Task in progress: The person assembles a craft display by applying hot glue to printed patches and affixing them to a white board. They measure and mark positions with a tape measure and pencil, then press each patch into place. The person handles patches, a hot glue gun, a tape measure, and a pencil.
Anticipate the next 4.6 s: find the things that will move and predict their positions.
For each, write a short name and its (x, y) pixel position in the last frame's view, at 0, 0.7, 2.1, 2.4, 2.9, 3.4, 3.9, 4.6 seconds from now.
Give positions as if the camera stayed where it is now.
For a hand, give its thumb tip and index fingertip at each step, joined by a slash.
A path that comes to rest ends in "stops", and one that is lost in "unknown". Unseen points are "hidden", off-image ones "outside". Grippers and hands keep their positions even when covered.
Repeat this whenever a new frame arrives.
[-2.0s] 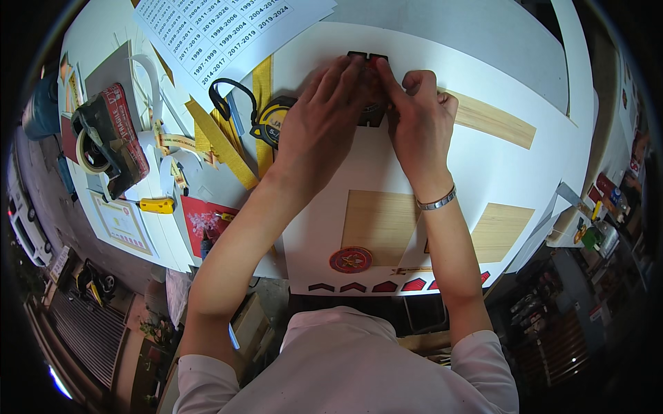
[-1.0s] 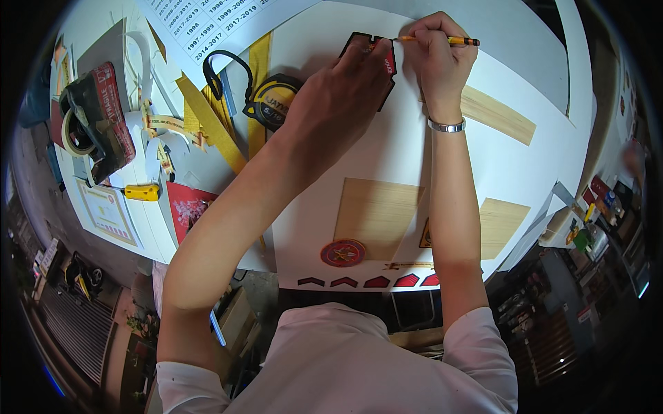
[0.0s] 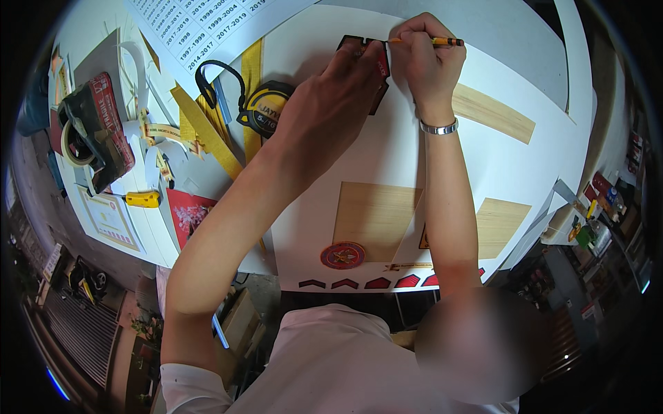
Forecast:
shield-shaped embroidered patch: (369, 72) (366, 73) (370, 71) (364, 72) (364, 71) (365, 71) (365, 72) (349, 265)
yellow pencil with dark end: (428, 41) (389, 17) (490, 48) (440, 42) (424, 39) (423, 40) (504, 58) (475, 114)
left hand: (348, 96)/(387, 58) (356, 97)/(378, 62) (345, 96)/(366, 68) (342, 97)/(373, 63) (342, 96)/(379, 62) (354, 95)/(374, 74) (354, 103)/(371, 66) (342, 264)/(338, 257)
right hand: (411, 34)/(399, 38) (376, 22)/(367, 32) (468, 32)/(463, 25) (417, 25)/(413, 31) (410, 28)/(402, 41) (405, 28)/(400, 46) (481, 43)/(471, 45) (431, 216)/(435, 199)

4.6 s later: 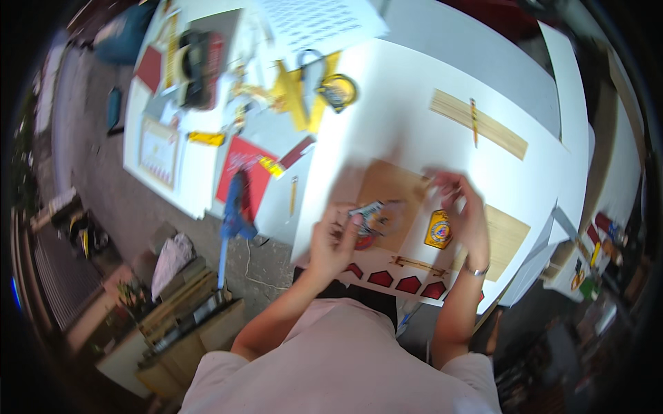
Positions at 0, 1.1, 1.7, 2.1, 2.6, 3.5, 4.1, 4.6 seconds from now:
shield-shaped embroidered patch: (365, 217) (211, 315) (188, 280) (162, 269) (146, 271) (141, 276) (145, 271) (149, 219)
small yellow glue tube: (270, 166) (284, 144) (276, 159) (151, 288) (138, 285) (135, 289) (139, 285) (211, 228)
left hand: (359, 215)/(357, 208) (211, 323)/(206, 310) (186, 290)/(186, 273) (157, 275)/(163, 260) (142, 274)/(149, 265) (137, 278)/(144, 270) (140, 273)/(149, 264) (143, 225)/(147, 214)
right hand: (436, 194)/(440, 179) (287, 149)/(293, 141) (271, 162)/(277, 162) (166, 287)/(162, 282) (161, 293)/(150, 286) (155, 297)/(145, 292) (155, 293)/(149, 288) (229, 234)/(227, 221)

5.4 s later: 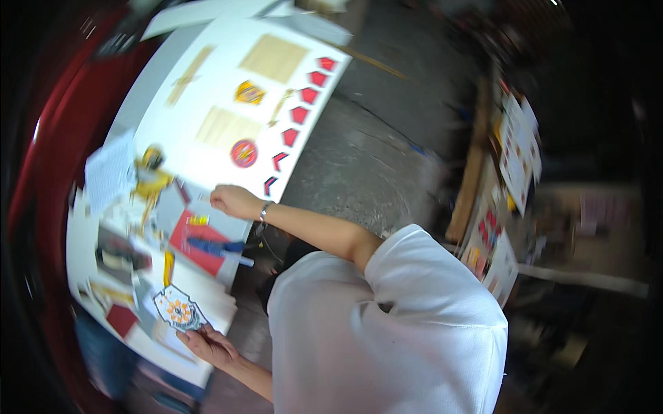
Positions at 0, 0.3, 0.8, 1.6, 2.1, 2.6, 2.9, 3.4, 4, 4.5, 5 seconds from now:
shield-shaped embroidered patch: (179, 309) (193, 234) (387, 134) (482, 96) (491, 104) (494, 114) (502, 118) (494, 98) (464, 90) (398, 111) (269, 253)
left hand: (187, 332)/(175, 317) (180, 263)/(173, 235) (377, 137)/(374, 123) (482, 86)/(478, 84) (498, 95)/(491, 95) (503, 106)/(495, 105) (509, 108)/(503, 108) (494, 89)/(490, 87) (464, 89)/(460, 86) (387, 124)/(385, 122) (279, 281)/(270, 273)
right hand: (219, 203)/(218, 202) (347, 197)/(345, 196) (401, 191)/(399, 195) (394, 205)/(387, 210) (415, 161)/(410, 164) (419, 160)/(416, 162) (428, 163)/(423, 167) (435, 177)/(430, 185) (429, 136)/(427, 139) (399, 150)/(399, 156) (290, 164)/(282, 159)

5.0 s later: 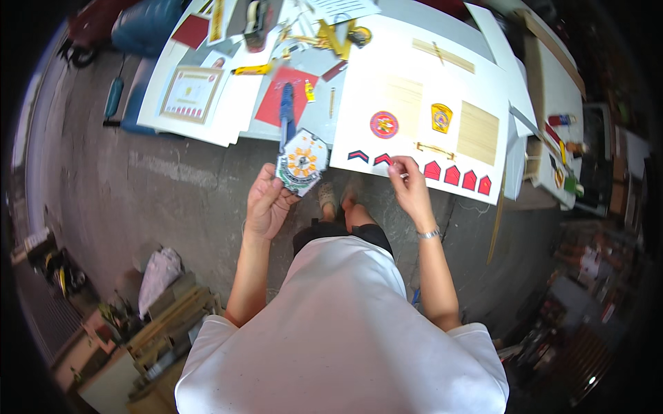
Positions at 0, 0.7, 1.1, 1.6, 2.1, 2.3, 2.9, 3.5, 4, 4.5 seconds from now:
shield-shaped embroidered patch: (302, 161) (212, 126) (205, 85) (208, 86) (204, 101) (201, 101) (200, 101) (198, 100) (197, 97) (196, 95)
blue hot glue gun: (287, 109) (298, 109) (301, 117) (240, 96) (228, 84) (231, 86) (230, 84) (237, 81) (237, 84) (238, 87)
left hand: (275, 177)/(280, 167) (194, 144)/(194, 137) (187, 95)/(189, 90) (194, 94)/(195, 94) (188, 102)/(185, 100) (187, 100)/(184, 98) (186, 99)/(182, 98) (177, 96)/(178, 97) stops
right hand: (389, 168)/(392, 160) (293, 128)/(303, 124) (299, 135)/(306, 138) (250, 119)/(255, 118) (239, 115)/(246, 108) (241, 116)/(250, 107) (240, 111)/(250, 106) (247, 108)/(256, 101) (246, 114)/(255, 106) (247, 116)/(256, 110)

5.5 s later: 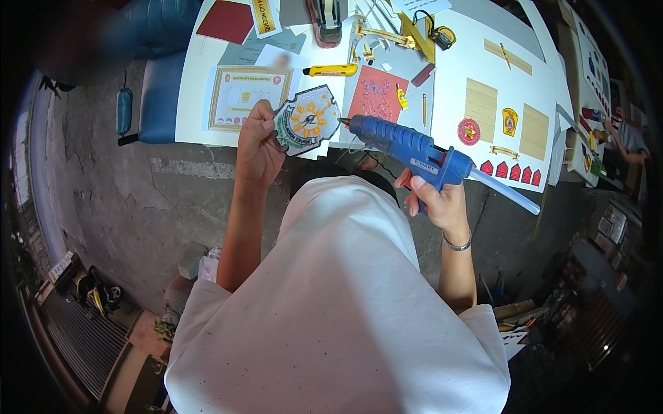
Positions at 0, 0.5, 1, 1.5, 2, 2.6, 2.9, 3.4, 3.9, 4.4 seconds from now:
shield-shaped embroidered patch: (307, 120) (306, 118) (309, 116) (310, 113) (313, 113) (315, 113) (318, 114) (322, 114) stops
blue hot glue gun: (415, 150) (409, 158) (405, 159) (401, 163) (397, 167) (394, 169) (397, 166) (394, 167) (398, 160) (396, 158)
left hand: (264, 118)/(264, 122) (266, 118)/(265, 122) (274, 115)/(272, 118) (275, 112)/(273, 115) (280, 115)/(279, 116) (283, 115)/(281, 118) (286, 118)/(283, 120) (295, 120)/(290, 121) (294, 121)/(294, 123) (294, 123)/(296, 126)
right hand: (411, 177)/(404, 159) (404, 185)/(400, 167) (399, 188)/(396, 177) (396, 191)/(395, 183) (394, 197)/(392, 187) (390, 199)/(389, 189) (393, 197)/(389, 184) (389, 198)/(387, 186) (392, 192)/(390, 178) (392, 191)/(388, 176)

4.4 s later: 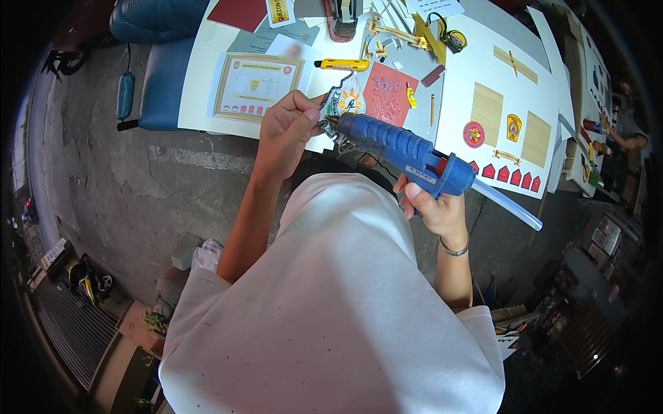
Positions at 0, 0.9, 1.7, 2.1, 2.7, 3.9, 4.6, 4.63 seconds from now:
shield-shaped embroidered patch: (343, 106) (344, 120) (345, 119) (341, 118) (344, 118) (338, 107) (334, 114) (334, 114)
blue hot glue gun: (410, 153) (425, 149) (432, 148) (427, 151) (437, 148) (431, 160) (442, 154) (441, 154)
left hand: (311, 111)/(312, 114) (315, 119)/(312, 119) (313, 118)/(311, 118) (309, 115)/(307, 115) (307, 116)/(305, 116) (298, 104)/(297, 104) (290, 109)/(291, 111) (290, 108)/(290, 110)
right hand: (405, 186)/(401, 171) (413, 181)/(411, 167) (419, 179)/(416, 166) (416, 182)/(414, 174) (425, 177)/(422, 159) (421, 191)/(420, 179) (430, 185)/(427, 170) (430, 186)/(427, 171)

